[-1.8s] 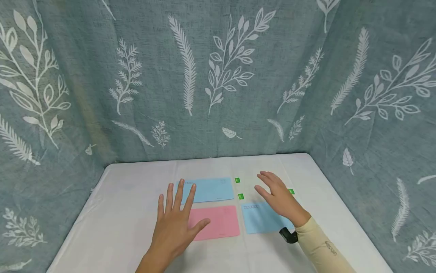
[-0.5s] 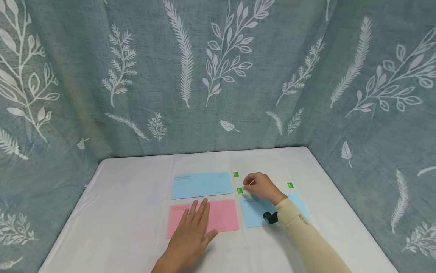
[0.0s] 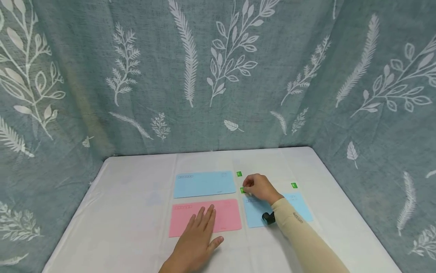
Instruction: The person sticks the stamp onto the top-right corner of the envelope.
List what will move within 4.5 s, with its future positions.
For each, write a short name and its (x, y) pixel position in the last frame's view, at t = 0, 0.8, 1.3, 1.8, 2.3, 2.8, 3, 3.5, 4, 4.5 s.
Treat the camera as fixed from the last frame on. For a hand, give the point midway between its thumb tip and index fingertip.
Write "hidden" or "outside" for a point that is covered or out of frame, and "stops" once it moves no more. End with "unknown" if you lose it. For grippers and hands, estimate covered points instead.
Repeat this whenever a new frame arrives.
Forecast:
green postage stamp: (243, 190) (243, 190) (243, 190) (244, 190) (244, 190) (244, 188) (243, 188) (239, 189) (232, 196) (226, 200)
left hand: (211, 220) (215, 229) (214, 229) (215, 229) (216, 229) (216, 228) (215, 228) (215, 230) (216, 229) (218, 228)
right hand: (234, 187) (236, 187) (236, 186) (236, 185) (236, 184) (236, 183) (236, 183) (232, 184) (225, 190) (220, 194)

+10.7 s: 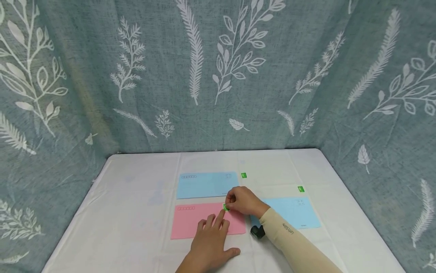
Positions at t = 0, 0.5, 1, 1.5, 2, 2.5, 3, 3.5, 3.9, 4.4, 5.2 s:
left hand: (225, 234) (225, 235) (225, 235) (225, 235) (225, 236) (224, 232) (211, 202) (215, 191) stops
right hand: (218, 204) (218, 203) (218, 203) (218, 203) (218, 203) (219, 200) (219, 198) (219, 199) (220, 198) (221, 190) (240, 166)

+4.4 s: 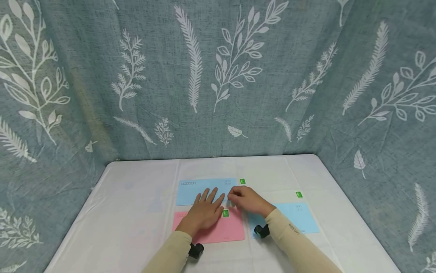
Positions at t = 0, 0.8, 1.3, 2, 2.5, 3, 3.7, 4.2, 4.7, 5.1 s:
green postage stamp: (243, 181) (243, 181) (243, 181) (243, 180) (243, 180) (240, 178) (227, 179) (222, 180) stops
right hand: (220, 196) (239, 172) (236, 177) (237, 177) (235, 175) (233, 173) (221, 174) (217, 175) stops

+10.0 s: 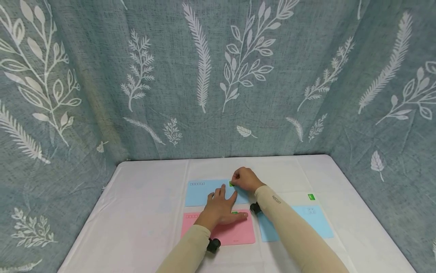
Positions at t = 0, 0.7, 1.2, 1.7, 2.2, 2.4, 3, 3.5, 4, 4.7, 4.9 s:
left hand: (233, 200) (232, 201) (232, 200) (231, 196) (249, 207) (262, 218) (284, 239) (287, 244) unknown
right hand: (223, 181) (223, 180) (224, 175) (230, 173) (240, 176) (246, 176) (284, 181) (300, 190) stops

